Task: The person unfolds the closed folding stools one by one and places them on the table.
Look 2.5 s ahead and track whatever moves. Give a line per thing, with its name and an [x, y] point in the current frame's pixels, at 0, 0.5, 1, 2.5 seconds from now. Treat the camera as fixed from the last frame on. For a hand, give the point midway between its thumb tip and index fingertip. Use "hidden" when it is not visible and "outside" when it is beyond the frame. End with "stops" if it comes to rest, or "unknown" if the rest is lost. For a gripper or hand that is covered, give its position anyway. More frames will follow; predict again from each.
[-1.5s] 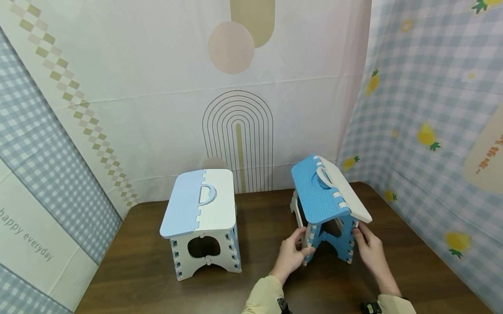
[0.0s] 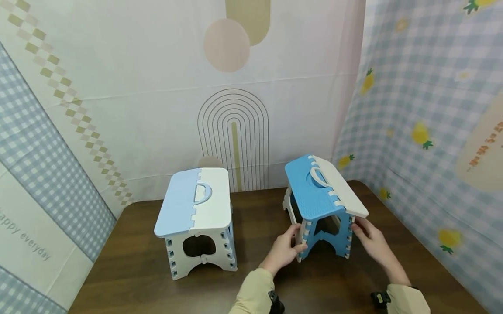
left hand: [307, 235] [296, 181] [324, 185] [321, 190]
right hand: [355, 218] [354, 186] [336, 181] [333, 187]

